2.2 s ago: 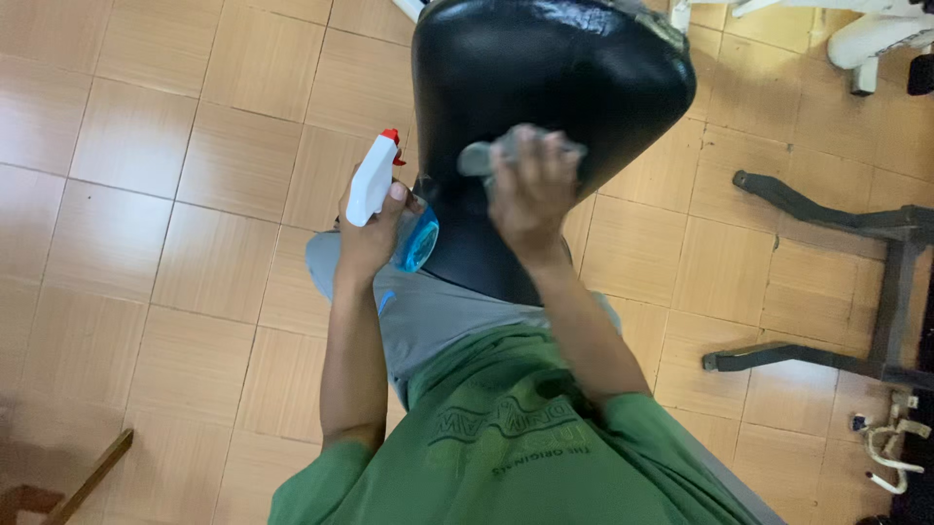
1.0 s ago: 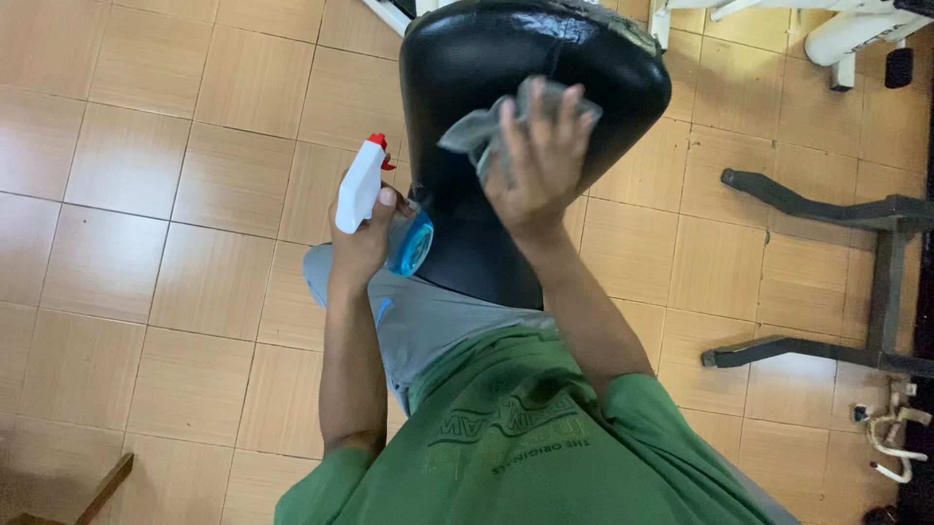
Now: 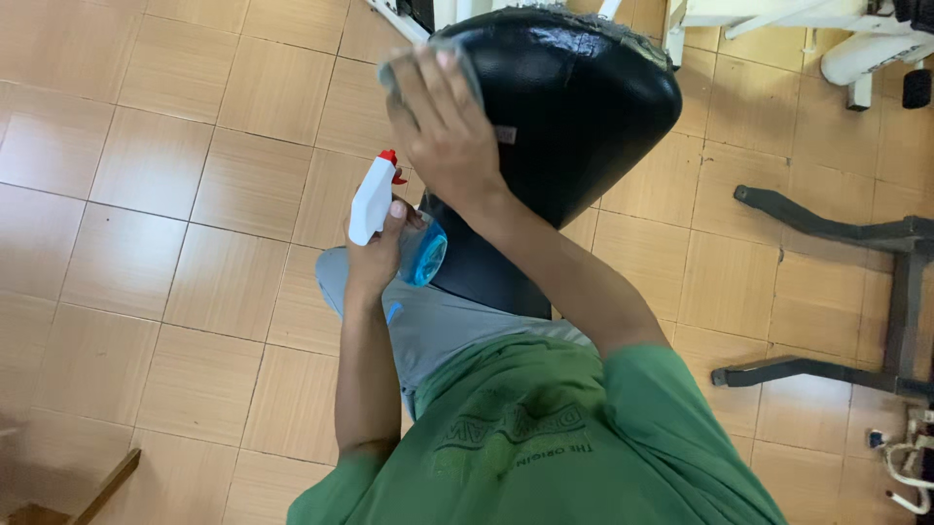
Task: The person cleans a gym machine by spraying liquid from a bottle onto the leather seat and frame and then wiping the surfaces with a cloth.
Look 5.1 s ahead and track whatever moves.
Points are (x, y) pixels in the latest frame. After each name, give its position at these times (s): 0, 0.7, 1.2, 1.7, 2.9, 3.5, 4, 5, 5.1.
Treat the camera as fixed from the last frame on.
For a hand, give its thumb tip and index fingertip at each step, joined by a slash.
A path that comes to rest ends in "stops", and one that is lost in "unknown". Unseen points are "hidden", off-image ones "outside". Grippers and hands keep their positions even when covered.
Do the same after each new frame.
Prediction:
spray bottle with white and red trigger head and blue liquid: (401, 229) (407, 241) (429, 233) (446, 239) (470, 243) (479, 239) (480, 240) (442, 240) (430, 243)
grey cleaning cloth: (433, 77) (486, 63) (654, 128) (607, 190) (611, 191) (592, 206) (572, 226) (547, 169) (496, 187)
left hand: (402, 200)/(401, 171) (403, 210)/(403, 180) (432, 205)/(433, 198) (450, 214)/(452, 183) (482, 221)/(481, 191) (493, 217)/(492, 185) (496, 220)/(494, 188) (447, 222)/(438, 191) (438, 226)/(437, 200)
right hand: (401, 100)/(389, 86) (469, 75)/(460, 56) (670, 126)/(672, 107) (624, 184)/(635, 179) (627, 182)/(651, 166) (608, 198)/(627, 183) (594, 214)/(609, 200) (521, 181)/(548, 165) (474, 198)/(469, 189)

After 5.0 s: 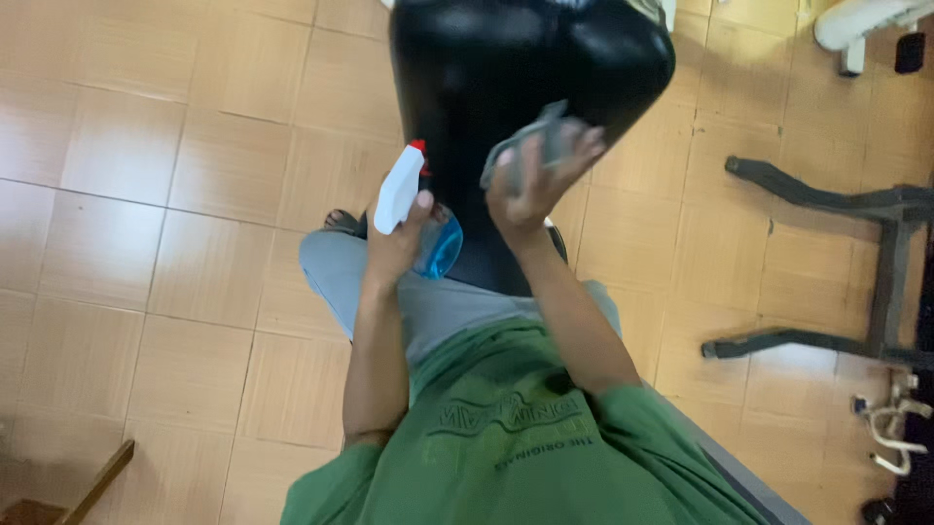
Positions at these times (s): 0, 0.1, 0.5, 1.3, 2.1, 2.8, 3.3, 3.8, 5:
spray bottle with white and red trigger head and blue liquid: (422, 222) (409, 226) (396, 239) (387, 247) (390, 255) (405, 263) (455, 254) (475, 253) (455, 229)
grey cleaning cloth: (531, 143) (478, 164) (491, 120) (437, 153) (409, 180) (430, 198) (560, 202) (535, 225) (563, 88)
left hand: (426, 203)/(416, 170) (417, 207)/(415, 179) (401, 213)/(395, 192) (392, 227)/(382, 196) (395, 229)/(386, 199) (413, 240)/(402, 204) (470, 229)/(465, 201) (495, 232)/(490, 203) (461, 200)/(455, 189)
right hand: (504, 156)/(532, 139) (456, 176)/(450, 167) (460, 134)/(469, 108) (416, 172)/(413, 154) (410, 201)/(400, 190) (429, 215)/(420, 204) (560, 204)/(590, 182) (556, 210)/(541, 201) (524, 108)/(522, 76)

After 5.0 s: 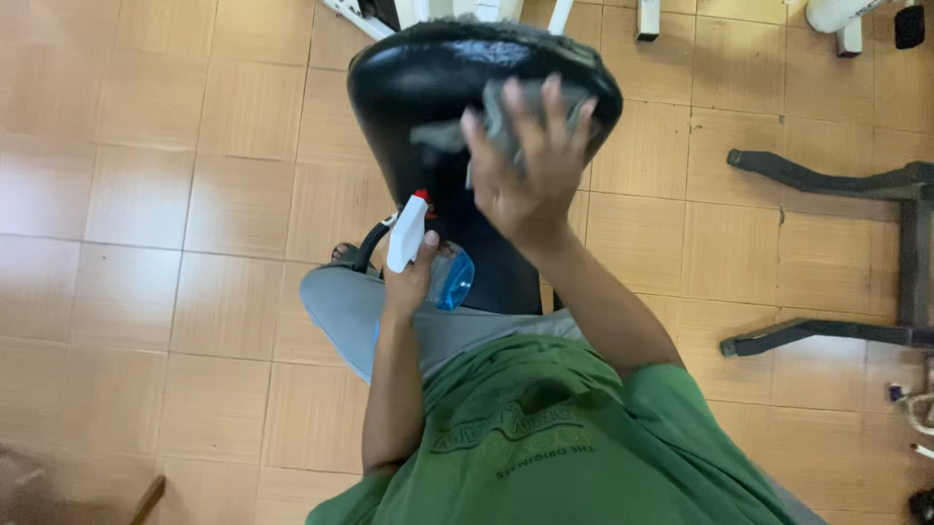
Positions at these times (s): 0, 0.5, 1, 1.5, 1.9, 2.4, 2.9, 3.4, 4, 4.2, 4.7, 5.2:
spray bottle with white and red trigger head and blue liquid: (433, 258) (396, 271) (385, 281) (385, 281) (397, 272) (423, 259) (469, 244) (487, 225) (484, 210) (480, 209) (507, 204) (502, 197)
grey cleaning cloth: (508, 124) (374, 99) (411, 206) (408, 212) (425, 216) (566, 94) (559, 203) (539, 231) (617, 126) (634, 91) stops
left hand: (435, 231)/(431, 220) (388, 244)/(384, 223) (377, 259)/(376, 238) (378, 254)/(379, 232) (391, 250)/(392, 227) (425, 238)/(417, 220) (474, 228)/(469, 193) (490, 215)/(485, 180) (489, 201)/(491, 177) (475, 198)/(480, 177) (471, 187)/(493, 176) (454, 180)/(484, 168)
right hand: (475, 145)/(466, 118) (331, 119)/(332, 103) (378, 224)/(376, 207) (391, 230)/(382, 212) (421, 237)/(417, 223) (551, 102)/(568, 64) (538, 198)/(558, 204) (541, 227)/(557, 214) (605, 132)/(645, 110) (597, 98)/(648, 60) (581, 93)/(633, 70) (584, 106)/(636, 84)

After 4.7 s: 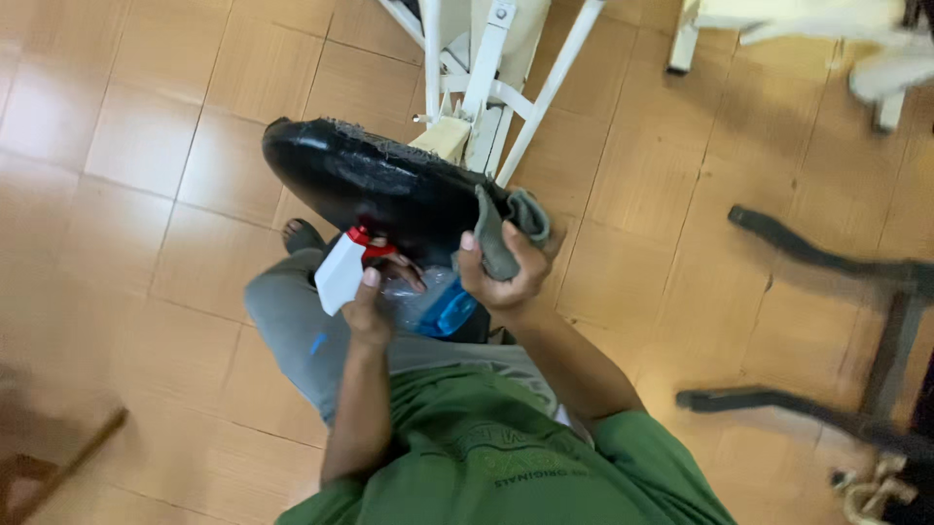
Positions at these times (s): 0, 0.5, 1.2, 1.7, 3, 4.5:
spray bottle with white and red trigger head and blue liquid: (401, 289) (397, 282) (392, 279) (410, 282) (560, 308) (556, 234)
grey cleaning cloth: (505, 230) (500, 229) (493, 232) (502, 227) (590, 260) (446, 165)
left hand: (363, 272)/(399, 255) (344, 264)/(391, 246) (352, 265)/(378, 235) (378, 271)/(402, 245) (555, 279)/(531, 266) (544, 223)/(524, 231)
right hand: (460, 221)/(508, 214) (461, 234)/(499, 234) (452, 263)/(483, 244) (463, 224)/(491, 232) (580, 268)/(574, 249) (444, 196)/(448, 196)

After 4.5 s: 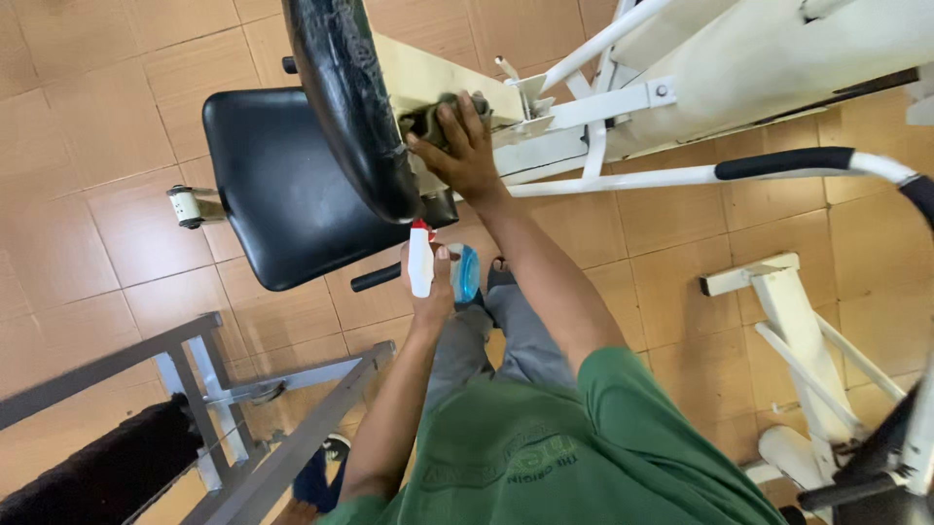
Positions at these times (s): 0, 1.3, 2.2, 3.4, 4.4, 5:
spray bottle with white and red trigger head and blue liquid: (444, 267) (444, 257) (427, 252) (424, 254) (433, 251) (438, 244)
grey cleaning cloth: (442, 120) (451, 123) (423, 89) (435, 157) (439, 156) (431, 169)
left hand: (444, 250)/(432, 236) (440, 241)/(427, 231) (416, 242)/(421, 230) (416, 244)/(415, 224) (414, 245)/(401, 224) (418, 241)/(401, 219)
right hand: (416, 138)/(407, 139) (437, 163)/(429, 130) (411, 129)/(419, 88) (434, 181)/(411, 155) (441, 167)/(420, 147) (432, 181)/(418, 140)

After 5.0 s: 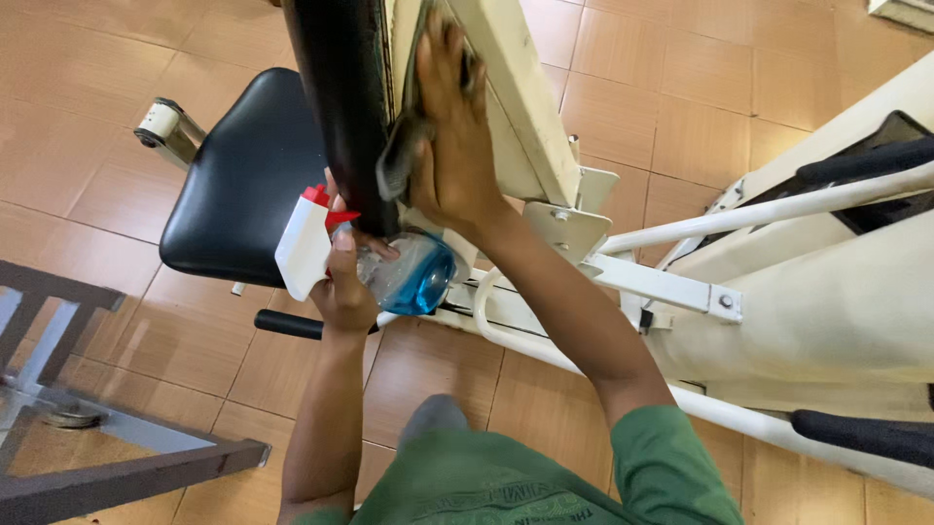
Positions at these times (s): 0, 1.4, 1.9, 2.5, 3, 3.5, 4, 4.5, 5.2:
spray bottle with white and red trigger head and blue liquid: (372, 262) (364, 271) (364, 269) (345, 274) (353, 272) (350, 271) (354, 273) stops
grey cleaning cloth: (420, 109) (440, 97) (425, 192) (451, 83) (464, 45) (454, 61) (452, 91) (468, 149) (540, 187)
left hand: (344, 236)/(344, 194) (358, 250)/(330, 192) (374, 251)/(349, 201) (347, 246)/(316, 179) (348, 247)/(320, 188) (353, 247)/(340, 190) (352, 250)/(328, 191) (353, 250)/(330, 191) (358, 245)/(363, 203)
right hand: (413, 134)/(425, 45) (407, 132)/(431, 43) (411, 215)/(411, 163) (398, 135)/(415, 101) (416, 102)/(415, 36) (414, 103)/(402, 56) (419, 123)/(410, 86) (451, 170)/(435, 146) (519, 186)/(517, 182)

